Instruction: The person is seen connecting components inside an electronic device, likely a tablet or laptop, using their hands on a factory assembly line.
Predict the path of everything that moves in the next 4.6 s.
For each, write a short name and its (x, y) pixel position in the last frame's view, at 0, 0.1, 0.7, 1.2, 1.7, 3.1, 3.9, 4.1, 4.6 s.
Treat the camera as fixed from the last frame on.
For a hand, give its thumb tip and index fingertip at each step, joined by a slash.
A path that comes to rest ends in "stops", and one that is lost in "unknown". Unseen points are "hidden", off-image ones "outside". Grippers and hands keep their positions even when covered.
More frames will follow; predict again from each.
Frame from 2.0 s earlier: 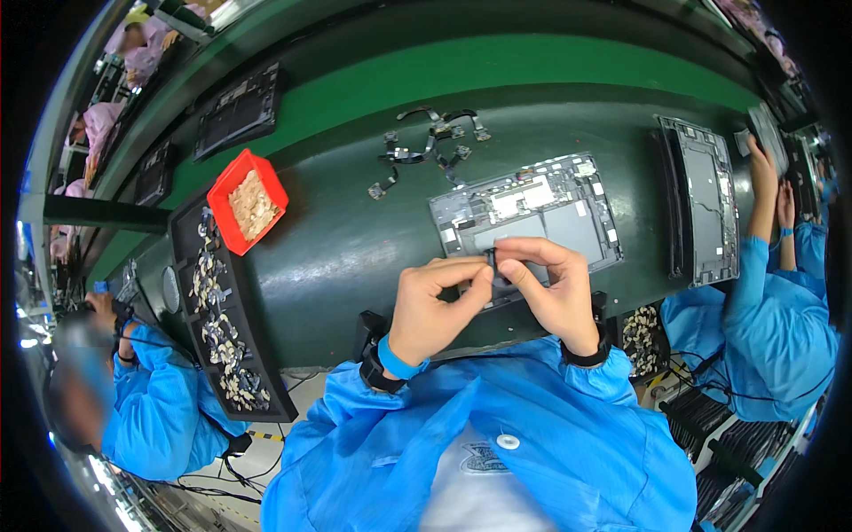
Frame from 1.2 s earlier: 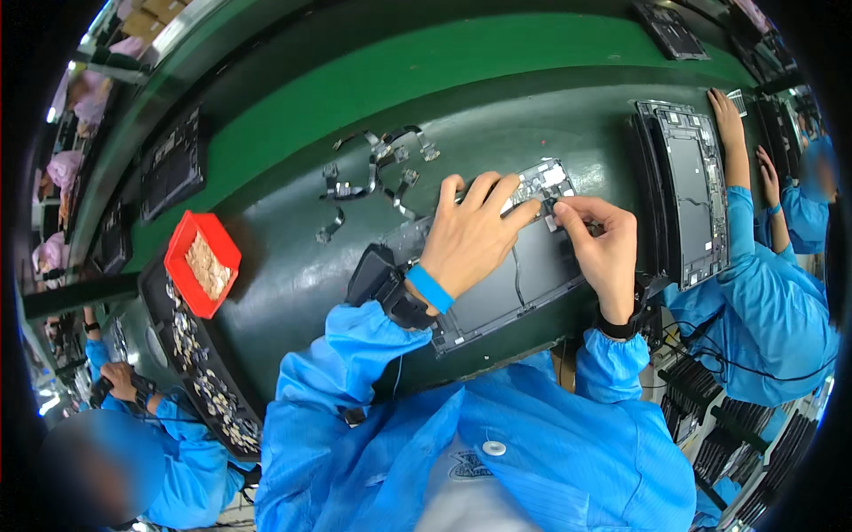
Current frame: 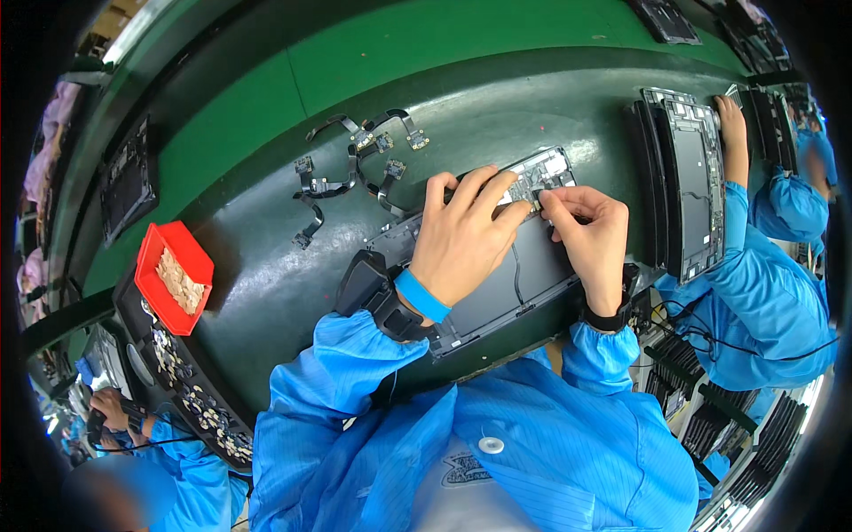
open tablet chassis: (487, 255) (487, 255) (487, 256) (488, 256) (491, 252) (504, 240) stops
black flex cable with small board: (543, 203) (543, 204) (543, 204) (543, 204) (544, 210) (572, 224) stops
left hand: (505, 227)/(521, 207) (505, 226)/(522, 207) (505, 226)/(522, 206) (506, 226)/(523, 206) (504, 230)/(525, 207) (550, 243)/(567, 225) (552, 240)/(568, 220) (552, 238)/(569, 220) (559, 236)/(569, 221)
right hand: (545, 196)/(547, 198) (545, 196)/(547, 198) (544, 196)/(546, 197) (544, 198)/(546, 198) (546, 202)/(545, 202) (601, 217)/(600, 205) (594, 216)/(593, 202) stops

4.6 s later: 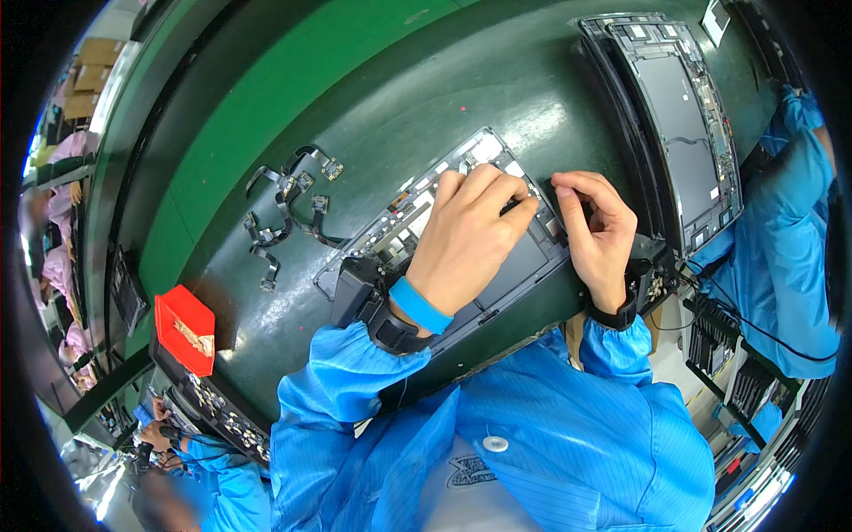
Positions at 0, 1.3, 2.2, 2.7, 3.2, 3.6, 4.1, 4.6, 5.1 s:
open tablet chassis: (450, 245) (543, 190) (167, 208) stops
left hand: (521, 224)/(529, 204) (548, 417)/(569, 388) (419, 412)/(412, 403) (414, 414)/(407, 403) (413, 432)/(405, 420) (411, 450)/(402, 437) (404, 439)/(394, 423) (406, 422)/(397, 401) (425, 435)/(425, 423)
right hand: (560, 191)/(556, 175) (683, 165)/(676, 121) (475, 387)/(482, 373) (549, 350)/(544, 344) (542, 374)/(540, 370) (536, 386)/(536, 384) (529, 372)/(532, 368) (559, 354)/(568, 350) (489, 60)/(499, 39)

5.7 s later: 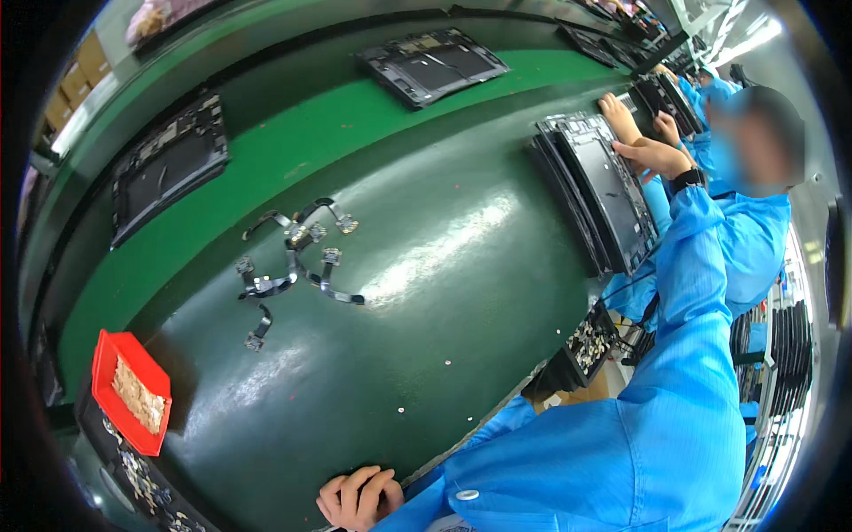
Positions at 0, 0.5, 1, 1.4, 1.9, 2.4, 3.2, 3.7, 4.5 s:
open tablet chassis: (608, 189) (622, 176) (468, 358) (417, 403) (405, 388) stops
black flex cable with small board: hidden hidden hidden hidden (126, 462) outside (404, 473) (379, 487) (408, 456)
left hand: (383, 476)/(387, 470) (379, 472)/(389, 467) (363, 503)/(347, 490) (151, 472)/(144, 470) (124, 467)/(121, 461) outside (408, 478)/(392, 460) (359, 498)/(362, 487) (411, 464)/(397, 454)
right hand: (612, 145)/(627, 164) (649, 125)/(640, 120) (439, 295)/(438, 279) (384, 362)/(369, 348) (575, 357)/(562, 353) (444, 511)/(411, 499) (430, 480)/(407, 468) (421, 489)/(406, 491) (422, 468)/(392, 461)

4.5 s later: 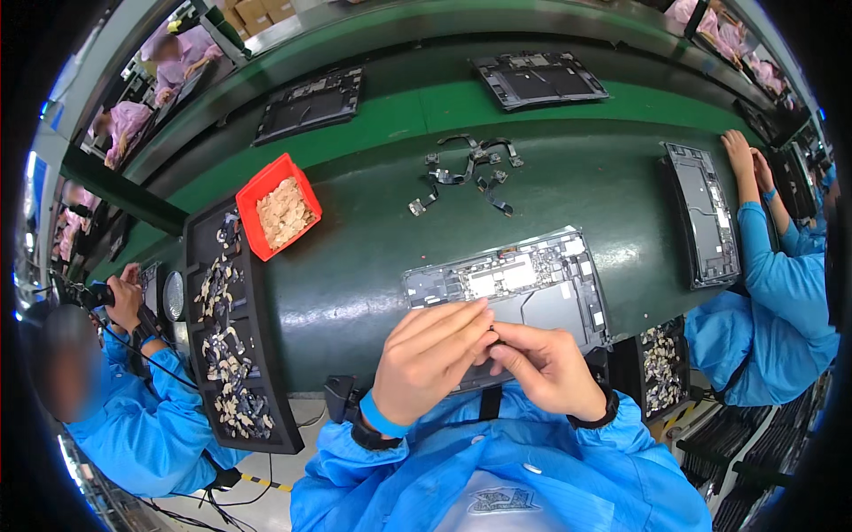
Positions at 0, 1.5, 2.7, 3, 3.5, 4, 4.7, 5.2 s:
open tablet chassis: (513, 299) (513, 299) (505, 328) (505, 328) (504, 326) (503, 326) (513, 322) (525, 321)
black flex cable with small board: (491, 329) (556, 318) (575, 293) (575, 293) (573, 293) (572, 290) (585, 299) (580, 303)
left hand: (488, 341)/(488, 313) (545, 355)/(547, 333) (517, 307)/(535, 287) (518, 307)/(536, 287) (518, 307)/(536, 288) (520, 306)/(540, 288) (562, 313)/(578, 290) (564, 315)/(572, 308)
right hand: (495, 351)/(475, 331) (571, 318)/(555, 309) (560, 286)/(560, 287) (561, 287)/(561, 287) (559, 288)/(558, 288) (557, 284)/(555, 287) (594, 293)/(595, 282) (620, 289)/(619, 285)

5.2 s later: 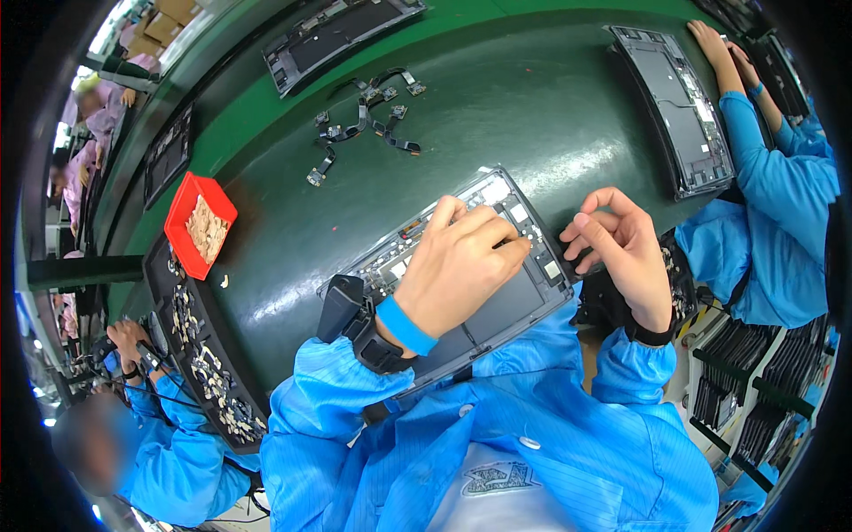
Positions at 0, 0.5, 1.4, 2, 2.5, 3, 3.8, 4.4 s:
open tablet chassis: (455, 282) (454, 280) (413, 277) outside outside stops
open tablet chassis: (339, 37) (339, 37) (339, 37) (339, 37) (317, 51) outside (449, 249) (425, 248)
left hand: (513, 261)/(520, 251) (519, 260)/(527, 247) (533, 340)/(529, 257) (371, 325)/(363, 312) (368, 318)/(364, 308) (356, 345)/(346, 325) (159, 297)/(158, 291) (371, 317)/(355, 297)
right hand: (580, 217)/(579, 212) (570, 223)/(568, 216) (549, 228)/(556, 207) outside (361, 7)/(389, 13) outside (542, 225)/(543, 194) (399, 271)/(375, 280)

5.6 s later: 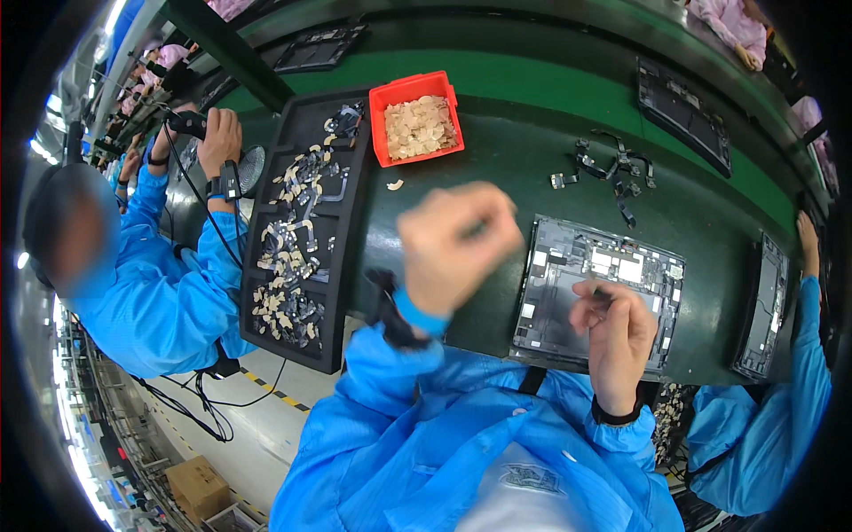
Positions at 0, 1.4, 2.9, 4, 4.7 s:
open tablet chassis: (599, 295) (599, 295) (599, 295) (599, 295) (602, 324)
black flex cable with small board: (599, 298) (584, 273) (572, 262) (662, 313) (657, 309)
left hand: (499, 218)/(498, 209) (490, 203)/(491, 193) (463, 139)/(449, 127) (598, 298)/(625, 283) (599, 299)/(628, 297)
right hand: (617, 302)/(593, 280) (606, 285)/(582, 260) (576, 289)/(564, 265) (655, 304)/(656, 299) (647, 298)/(647, 297)

